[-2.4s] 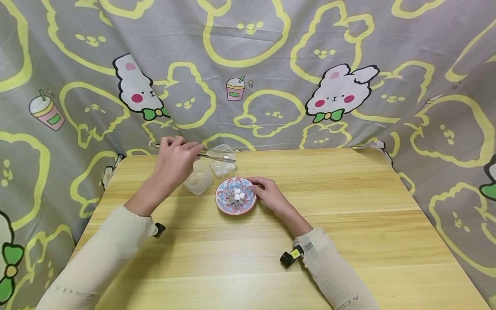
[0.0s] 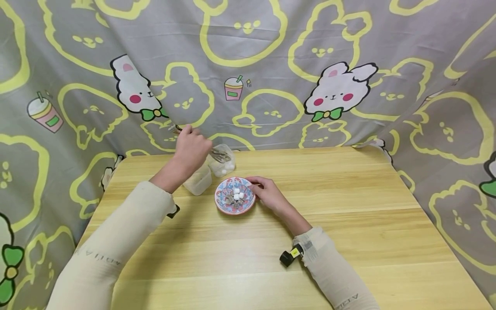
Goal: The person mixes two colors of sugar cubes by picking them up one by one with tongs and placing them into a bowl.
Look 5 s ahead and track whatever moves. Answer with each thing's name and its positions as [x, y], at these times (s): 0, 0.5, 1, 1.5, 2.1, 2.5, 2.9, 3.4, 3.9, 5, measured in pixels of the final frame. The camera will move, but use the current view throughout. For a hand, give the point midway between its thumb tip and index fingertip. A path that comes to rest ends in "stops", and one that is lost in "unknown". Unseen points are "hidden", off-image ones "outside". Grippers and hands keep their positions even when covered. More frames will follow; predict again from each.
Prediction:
metal tongs: [202, 144] [195, 143] [195, 155] [201, 175] [206, 178] [196, 158] [191, 143] [197, 143] [205, 144] [209, 144]
left hand: [199, 148] [194, 141] [197, 151] [207, 174] [211, 177] [202, 158] [196, 143] [199, 144] [215, 143] [217, 145]

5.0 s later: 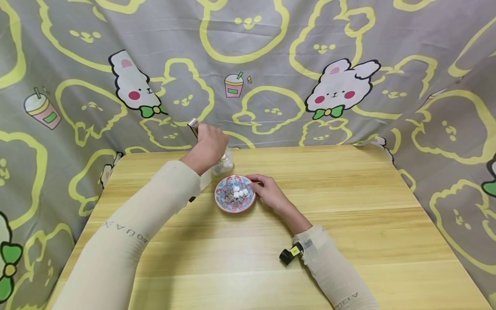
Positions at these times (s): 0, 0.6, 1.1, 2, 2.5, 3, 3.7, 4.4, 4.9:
metal tongs: [208, 142] [200, 139] [185, 140] [191, 173] [189, 168] [183, 145] [195, 147] [199, 148] [203, 149]
left hand: [217, 143] [208, 139] [185, 141] [199, 175] [196, 172] [187, 150] [197, 148] [203, 149] [207, 150]

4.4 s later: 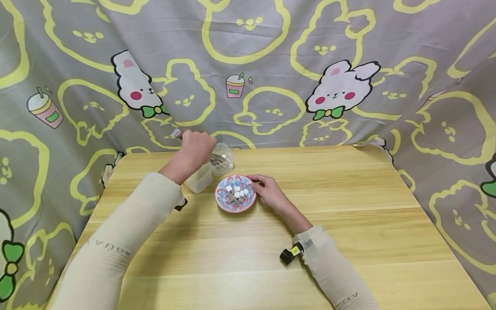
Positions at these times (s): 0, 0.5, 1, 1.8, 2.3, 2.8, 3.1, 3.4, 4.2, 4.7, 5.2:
metal tongs: [201, 148] [204, 149] [199, 148] [190, 144] [189, 155] [192, 176] [195, 183] [197, 187] [195, 164] [192, 147] [195, 147]
white sugar cube: hidden hidden hidden hidden [234, 159] [237, 182] [238, 194] [239, 200] stops
left hand: [204, 149] [208, 150] [202, 148] [195, 150] [197, 156] [200, 178] [202, 186] [204, 190] [201, 165] [189, 148] [196, 151]

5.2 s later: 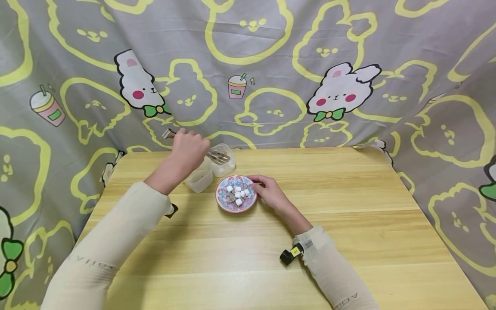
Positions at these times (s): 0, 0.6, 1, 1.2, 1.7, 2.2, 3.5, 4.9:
metal tongs: [197, 146] [203, 149] [203, 149] [202, 148] [194, 146] [189, 155] [194, 181] [205, 145]
left hand: [198, 151] [208, 154] [208, 153] [205, 153] [194, 150] [190, 153] [194, 181] [207, 151]

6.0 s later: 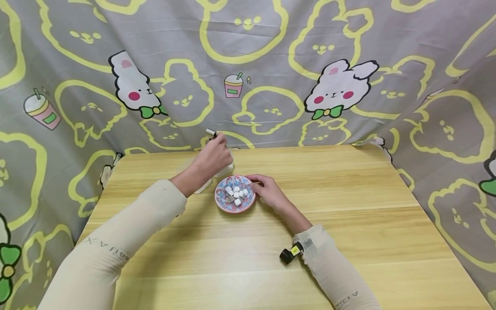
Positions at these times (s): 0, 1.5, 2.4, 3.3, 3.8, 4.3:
metal tongs: [219, 148] [214, 150] [189, 149] [189, 176] [192, 187] [188, 174]
white sugar cube: hidden hidden hidden [231, 184] [232, 197] [232, 207]
left hand: [215, 154] [212, 153] [195, 144] [198, 176] [199, 187] [197, 173]

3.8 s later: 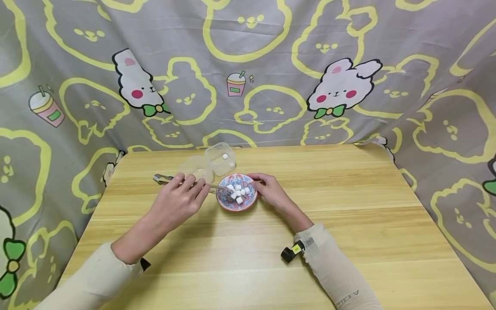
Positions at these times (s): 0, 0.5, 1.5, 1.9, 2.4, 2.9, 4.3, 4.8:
metal tongs: [195, 185] [191, 172] [199, 146] [204, 147] [209, 146] [204, 146] [193, 164] [201, 181]
white sugar cube: [234, 195] [234, 205] stops
white sugar cube: [233, 164] [233, 164] [233, 164] [233, 164] hidden hidden [237, 166] [246, 187]
left hand: [202, 185] [199, 171] [199, 150] [207, 153] [212, 154] [207, 154] [198, 160] [207, 179]

